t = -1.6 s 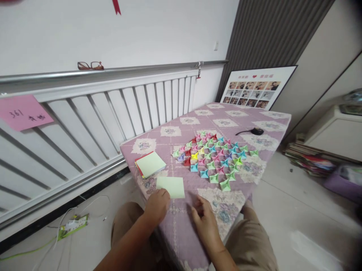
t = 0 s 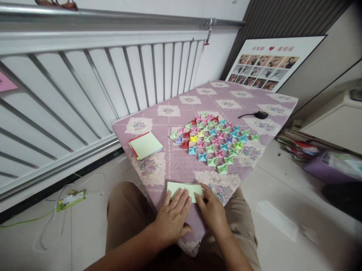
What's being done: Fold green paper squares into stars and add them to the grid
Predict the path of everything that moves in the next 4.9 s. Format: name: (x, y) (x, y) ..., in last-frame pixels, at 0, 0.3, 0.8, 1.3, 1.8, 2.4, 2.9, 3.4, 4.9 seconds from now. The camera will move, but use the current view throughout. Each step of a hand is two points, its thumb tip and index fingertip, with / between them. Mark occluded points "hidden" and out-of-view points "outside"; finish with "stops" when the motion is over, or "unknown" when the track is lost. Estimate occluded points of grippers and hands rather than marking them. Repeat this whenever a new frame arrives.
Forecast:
left hand: (192, 231)/(191, 200) (191, 231)/(188, 197) (189, 227)/(187, 196) (189, 228)/(186, 195) (190, 229)/(186, 195) (190, 228)/(186, 195) (191, 230)/(189, 198) (189, 229)/(190, 199) (163, 221)/(169, 202)
right hand: (198, 194)/(199, 183) (197, 191)/(199, 181) (196, 190)/(199, 180) (196, 190)/(199, 180) (196, 190)/(199, 180) (197, 191)/(200, 180) (197, 191)/(200, 181) (201, 190)/(203, 182) (198, 215)/(197, 202)

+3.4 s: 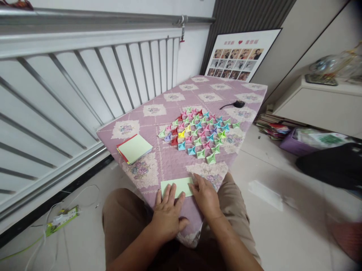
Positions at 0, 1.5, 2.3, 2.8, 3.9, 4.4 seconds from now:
light green paper square: (178, 187) (178, 189) (178, 189) (178, 190) (173, 194) (182, 205)
left hand: (187, 222)/(184, 193) (161, 220)/(165, 200) (160, 219)/(164, 202) (162, 203)/(163, 201) (168, 219)/(171, 219) (166, 215)/(171, 206)
right hand: (193, 183)/(194, 174) (193, 207)/(191, 195) (171, 205)/(168, 200) (172, 204)/(168, 198) (177, 205)/(174, 204) (193, 211)/(186, 209)

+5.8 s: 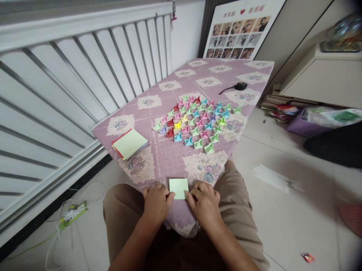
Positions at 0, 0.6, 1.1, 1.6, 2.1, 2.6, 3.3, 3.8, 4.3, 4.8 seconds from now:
left hand: (172, 193)/(168, 199) (172, 192)/(168, 198) (173, 192)/(167, 198) (173, 192)/(168, 197) (172, 193)/(167, 195) (179, 200)/(184, 197) (179, 200)/(184, 197) (177, 198)/(178, 197) (174, 194)/(180, 189) (171, 193)/(180, 179)
right hand: (187, 191)/(191, 197) (187, 190)/(192, 196) (186, 190)/(191, 196) (186, 190)/(191, 196) (186, 190)/(192, 196) (188, 190)/(190, 192) (191, 202)/(186, 197) (190, 201)/(188, 197) (188, 197)/(189, 194) (186, 198)/(187, 198)

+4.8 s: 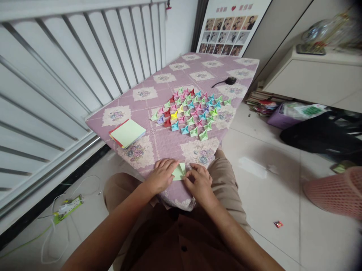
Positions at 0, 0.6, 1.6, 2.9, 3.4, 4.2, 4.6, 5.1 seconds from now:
left hand: (171, 175)/(179, 162) (171, 175)/(178, 161) (171, 175)/(177, 161) (170, 185)/(176, 180) (169, 186)/(174, 182) (166, 185)/(171, 182) (170, 188)/(177, 180) (171, 189)/(178, 181)
right hand: (185, 177)/(186, 177) (184, 177)/(187, 180) (184, 187)/(178, 179) (190, 185)/(183, 180) (192, 185)/(186, 180) (189, 190)/(182, 182) (189, 190)/(183, 183) (186, 172)/(186, 166)

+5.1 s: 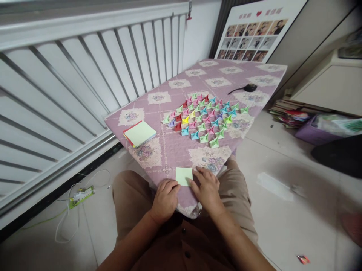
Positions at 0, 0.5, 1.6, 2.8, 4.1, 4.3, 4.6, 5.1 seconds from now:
left hand: (175, 192)/(182, 186) (173, 188)/(172, 176) (170, 186)/(174, 184) (169, 177)/(166, 181) (169, 176)/(166, 179) (169, 177)/(166, 179) (169, 177)/(168, 175) (175, 183)/(180, 180)
right hand: (192, 178)/(193, 172) (194, 182)/(194, 185) (184, 185)/(182, 182) (184, 177)/(188, 182) stops

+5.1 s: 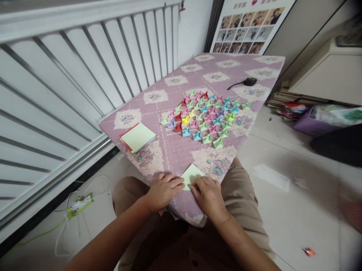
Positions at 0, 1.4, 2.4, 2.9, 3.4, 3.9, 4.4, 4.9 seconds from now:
light green paper square: (191, 177) (191, 179) (194, 185) (194, 185) (194, 185) (194, 185) (190, 180) (190, 176)
left hand: (180, 191)/(185, 187) (166, 196)/(174, 189) (228, 203)/(233, 190) (224, 221)/(239, 221) (207, 232)/(218, 233) (193, 236)/(200, 235) (171, 201)/(178, 198) (173, 189)/(177, 185)
right hand: (191, 184)/(195, 187) (200, 198)/(194, 191) (216, 215)/(202, 199) (212, 226)/(204, 222) (194, 242)/(193, 240) (182, 252)/(178, 250) (194, 210)/(187, 207) (187, 189)/(185, 183)

